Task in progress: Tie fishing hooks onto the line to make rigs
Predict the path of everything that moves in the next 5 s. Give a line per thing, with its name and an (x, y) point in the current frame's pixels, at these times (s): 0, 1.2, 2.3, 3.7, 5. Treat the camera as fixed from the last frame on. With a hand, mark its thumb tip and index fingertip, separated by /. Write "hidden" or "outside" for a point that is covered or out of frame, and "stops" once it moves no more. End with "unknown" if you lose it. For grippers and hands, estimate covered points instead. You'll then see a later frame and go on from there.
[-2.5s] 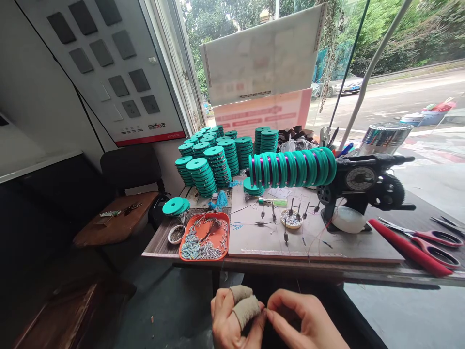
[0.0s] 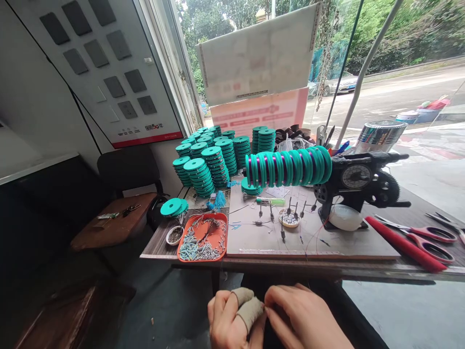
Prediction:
left hand: (256, 305)/(262, 307) (263, 310)/(263, 309) stops
right hand: (273, 306)/(272, 319) (272, 313)/(273, 325) (271, 315)/(273, 329) (269, 318)/(274, 332) (272, 312)/(274, 319)

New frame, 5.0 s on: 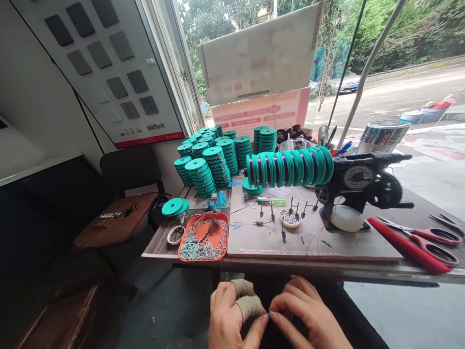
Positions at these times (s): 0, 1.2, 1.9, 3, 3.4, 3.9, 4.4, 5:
small blue tube sleeve: hidden (268, 312) hidden (265, 316) (262, 308) (264, 311) (270, 299) (267, 301)
left hand: (265, 313)/(262, 315) (261, 313)/(263, 313) (260, 313)/(263, 313) (258, 317)/(254, 319) (210, 251)/(217, 248) (211, 233)/(219, 235) (259, 294)/(244, 280) (253, 293)/(239, 282)
right hand: (272, 311)/(274, 319) (275, 309)/(275, 317) (275, 312)/(275, 320) (268, 314)/(266, 314) (270, 305)/(272, 317) (269, 308)/(274, 318) (278, 301)/(279, 311) (275, 303)/(277, 312)

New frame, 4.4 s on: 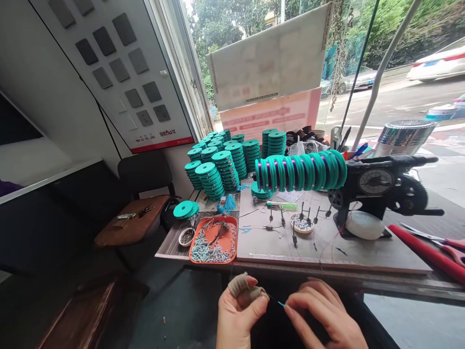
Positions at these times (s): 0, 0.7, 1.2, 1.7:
right hand: (289, 306)/(291, 317) (287, 308)/(288, 317) (285, 303)/(284, 312) (273, 262)/(273, 272)

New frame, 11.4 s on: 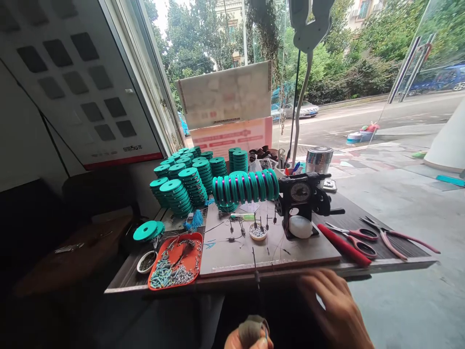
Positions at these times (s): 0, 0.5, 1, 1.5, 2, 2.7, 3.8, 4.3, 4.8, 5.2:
small metal swivel: hidden hidden (258, 318) (268, 320) (266, 320) (264, 320) (277, 320) (277, 320) hidden hidden
fishing line rig with dark sinker: hidden hidden (253, 264) (259, 268) (254, 267) (264, 261) (263, 276) (264, 274) (256, 269) hidden

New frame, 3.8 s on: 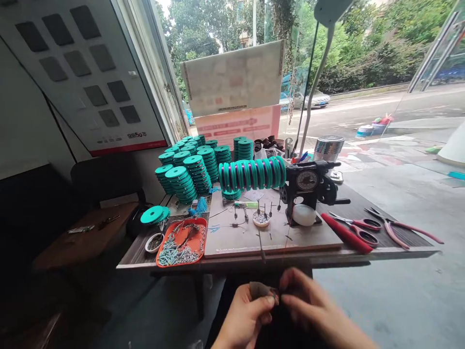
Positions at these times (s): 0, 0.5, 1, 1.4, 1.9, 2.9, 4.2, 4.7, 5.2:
fishing line rig with dark sinker: (264, 258) (264, 257) (257, 252) hidden hidden (273, 255) hidden (277, 257) hidden
left hand: (279, 299)/(273, 303) (281, 296)/(276, 300) (265, 289)/(261, 299) (256, 280)/(261, 277) (255, 278)/(265, 274) (288, 298)/(285, 298) (257, 289)/(271, 285) (279, 304)/(270, 306) (253, 301)/(264, 293)
right hand: (276, 293)/(278, 292) (278, 310)/(278, 322) (250, 288)/(254, 295) (249, 263)/(252, 276) (258, 258)/(249, 263) (286, 299)/(288, 315) (251, 262)/(248, 273) (288, 325)/(272, 322) (240, 273)/(241, 281)

